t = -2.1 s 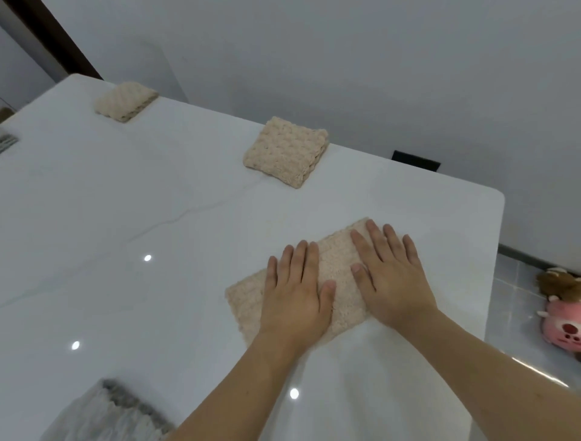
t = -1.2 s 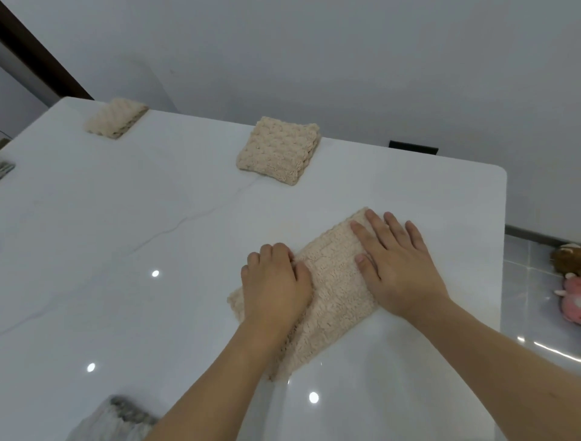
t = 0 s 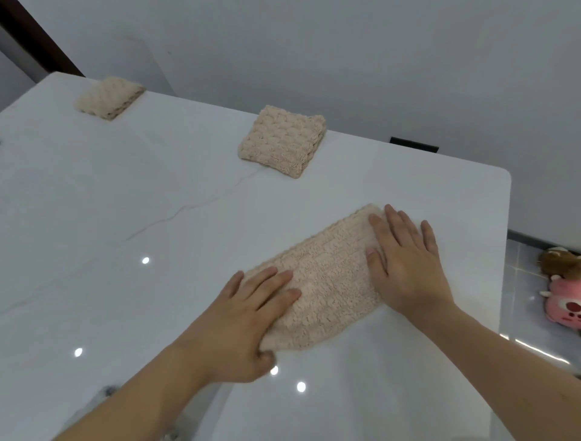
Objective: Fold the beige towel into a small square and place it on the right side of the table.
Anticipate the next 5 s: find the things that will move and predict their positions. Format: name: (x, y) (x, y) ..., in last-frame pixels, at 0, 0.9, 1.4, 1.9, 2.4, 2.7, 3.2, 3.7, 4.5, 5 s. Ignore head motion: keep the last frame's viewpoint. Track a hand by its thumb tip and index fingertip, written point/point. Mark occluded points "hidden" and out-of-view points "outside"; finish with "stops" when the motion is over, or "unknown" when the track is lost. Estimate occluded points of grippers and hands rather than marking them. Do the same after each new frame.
beige towel: (320, 282) (327, 281) (323, 275) (329, 275) (323, 275) (323, 275) (313, 277) (310, 271) (312, 270) (317, 281)
left hand: (271, 356)/(296, 292) (342, 234)/(341, 234) (322, 229)/(307, 244) (322, 237)/(305, 254) (306, 237)/(289, 259) (295, 266)/(286, 268) (278, 286)/(267, 263) (330, 329)/(325, 303) (332, 295)/(320, 281) (294, 288)/(288, 256)
right hand: (374, 246)/(376, 215) (375, 244)/(375, 251) (374, 251)/(372, 254) (378, 255)/(361, 235) (358, 260)/(348, 241) (359, 258)/(348, 241) (357, 258)/(348, 245) (357, 259)/(348, 245) (357, 259)/(348, 245) (355, 258)/(362, 262)

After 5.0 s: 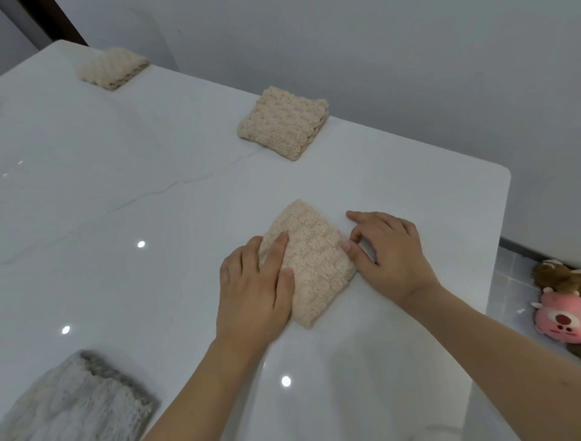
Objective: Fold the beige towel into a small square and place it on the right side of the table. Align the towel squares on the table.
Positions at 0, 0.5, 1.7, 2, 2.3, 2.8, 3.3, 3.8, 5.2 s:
beige towel: (305, 262) (410, 305) (420, 324) (422, 322) (437, 323) (452, 317) (427, 315) (443, 326) (418, 328)
left hand: (281, 266)/(278, 234) (401, 328)/(373, 289) (371, 315)/(353, 283) (369, 313)/(353, 282) (356, 303)/(327, 271) (412, 321)/(354, 307) (407, 319)/(353, 301) (379, 305)/(339, 272) (373, 248)/(353, 206)
right hand: (346, 242)/(352, 247) (431, 272)/(449, 281) (419, 282)/(403, 244) (421, 284)/(407, 242) (438, 258)/(414, 234) (433, 260)/(393, 239) (414, 287)/(380, 256) (469, 252)/(454, 219) (426, 235)/(438, 198)

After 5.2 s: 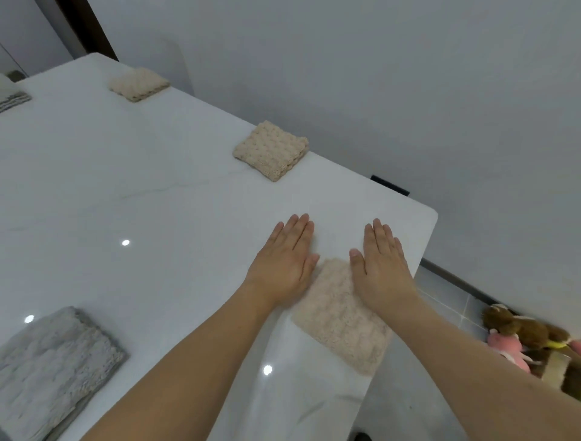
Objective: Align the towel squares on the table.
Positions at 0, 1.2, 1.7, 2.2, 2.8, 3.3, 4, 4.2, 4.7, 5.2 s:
left hand: (315, 251)/(309, 220) (254, 139)/(233, 141) (261, 149)/(239, 145) (247, 138)/(241, 132) (256, 125)/(263, 119) (260, 139)/(264, 128) (248, 156)/(244, 139) (238, 173)/(234, 153) (195, 209)/(199, 181) (120, 254)/(130, 225)
right hand: (357, 247)/(371, 223) (277, 130)/(270, 125) (280, 141)/(274, 129) (302, 138)/(317, 129) (286, 139)/(305, 134) (281, 149)/(303, 141) (281, 171)/(297, 154) (279, 188)/(294, 168) (247, 228)/(266, 203) (183, 276)/(209, 250)

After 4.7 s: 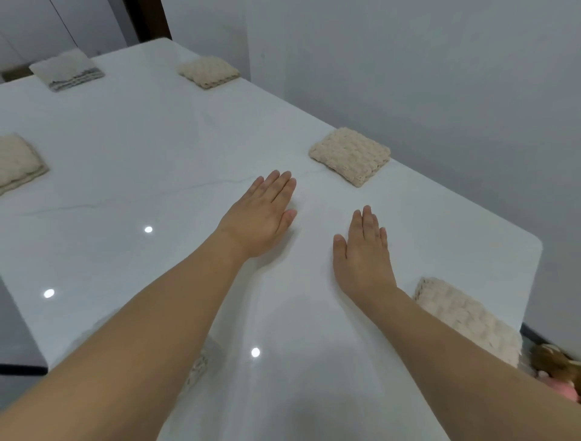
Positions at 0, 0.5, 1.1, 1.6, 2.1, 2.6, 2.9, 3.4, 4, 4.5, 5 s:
grey towel square: (195, 368) (195, 368) (199, 338) (207, 343) (203, 345) (192, 341) (192, 341) (196, 360) stops
left hand: (291, 208)/(290, 178) (209, 248)/(215, 218) (107, 294)/(142, 269) (120, 323)/(152, 292) (75, 317)/(93, 279) (50, 380)/(36, 348) (86, 372)/(72, 339) (75, 320)/(76, 279) outside (4, 68)/(32, 34) (1, 26)/(28, 6)
right hand: (342, 235)/(362, 211) (278, 282)/(303, 256) (187, 354)/(223, 323) (174, 351)/(213, 319) (171, 331)/(187, 291) (144, 332)/(142, 294) (144, 337)/(146, 300) (125, 316)/(153, 264) (44, 202)/(119, 159) (76, 100)/(137, 79) (60, 47)/(109, 36)

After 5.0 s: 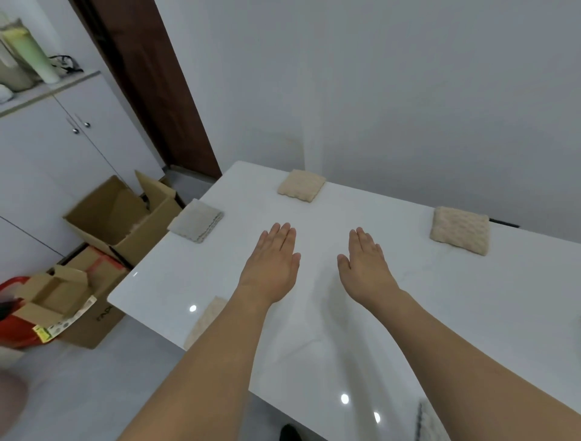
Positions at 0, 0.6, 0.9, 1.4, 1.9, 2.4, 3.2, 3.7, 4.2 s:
beige towel square: (205, 320) (205, 320) (205, 320) (205, 320) (205, 320) (217, 332) (226, 341) (227, 340) (231, 339)
left hand: (295, 250)/(290, 225) (227, 241)/(228, 223) (214, 244)/(216, 227) (190, 235)/(198, 220) (206, 275)/(215, 260) (214, 298)/(226, 281) (222, 309)/(235, 289) (222, 308)/(237, 288) (239, 306)/(259, 305)
right hand: (344, 253)/(355, 230) (270, 251)/(285, 235) (262, 253)/(276, 239) (229, 247)/(247, 236) (240, 288)/(256, 277) (234, 310)/(255, 296) (243, 313)/(265, 303) (242, 313)/(265, 301) (232, 371)/(255, 377)

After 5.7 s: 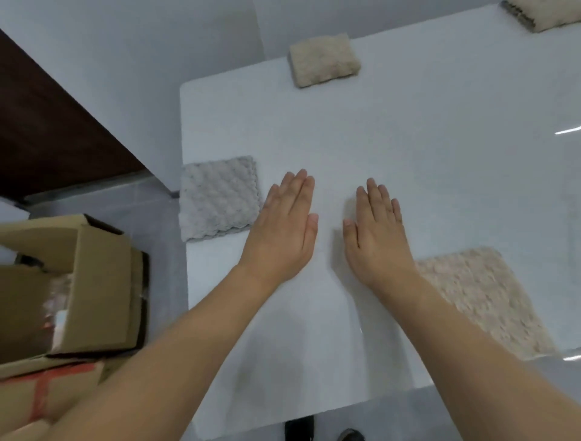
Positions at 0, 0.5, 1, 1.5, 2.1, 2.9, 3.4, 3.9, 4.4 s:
light grey towel square: (220, 197) (226, 197) (222, 197) (228, 200) (227, 208) (224, 203) (223, 203) (226, 210) (226, 212)
left hand: (311, 213)/(306, 182) (186, 182)/(176, 161) (178, 174)/(178, 159) (199, 187)/(191, 167) (204, 165)/(215, 148) (222, 155)/(244, 145) (231, 163)/(255, 153) (232, 177)/(257, 162) (257, 117)/(268, 96)
right hand: (351, 218)/(364, 187) (253, 178)/(262, 157) (236, 172)/(239, 150) (231, 184)/(243, 160) (235, 183)/(248, 164) (247, 199)/(281, 190) (238, 193)/(276, 191) (239, 196)/(277, 196) (297, 126)/(329, 119)

